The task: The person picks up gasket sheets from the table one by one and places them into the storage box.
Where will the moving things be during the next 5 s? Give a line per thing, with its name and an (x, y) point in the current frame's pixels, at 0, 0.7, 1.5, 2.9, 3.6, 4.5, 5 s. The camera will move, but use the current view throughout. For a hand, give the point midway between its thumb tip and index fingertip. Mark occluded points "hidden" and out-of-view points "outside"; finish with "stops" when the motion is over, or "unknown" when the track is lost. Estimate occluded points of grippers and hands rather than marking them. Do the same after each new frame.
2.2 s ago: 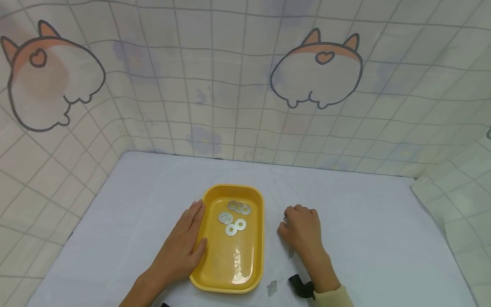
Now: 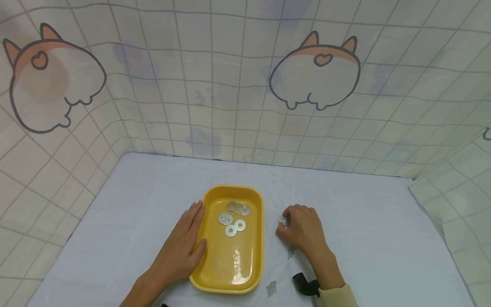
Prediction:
silver metal washer gasket: (283, 221) (281, 219) (281, 219) (275, 215) (263, 211) (249, 217) hidden
right hand: (280, 218) (279, 216) (278, 215) (273, 213) (261, 211) (247, 217) unknown

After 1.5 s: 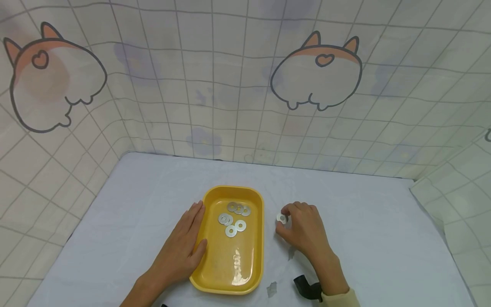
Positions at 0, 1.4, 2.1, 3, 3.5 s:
silver metal washer gasket: (282, 219) (276, 215) (264, 211) (250, 218) hidden
right hand: (279, 216) (273, 213) (262, 211) (248, 217) unknown

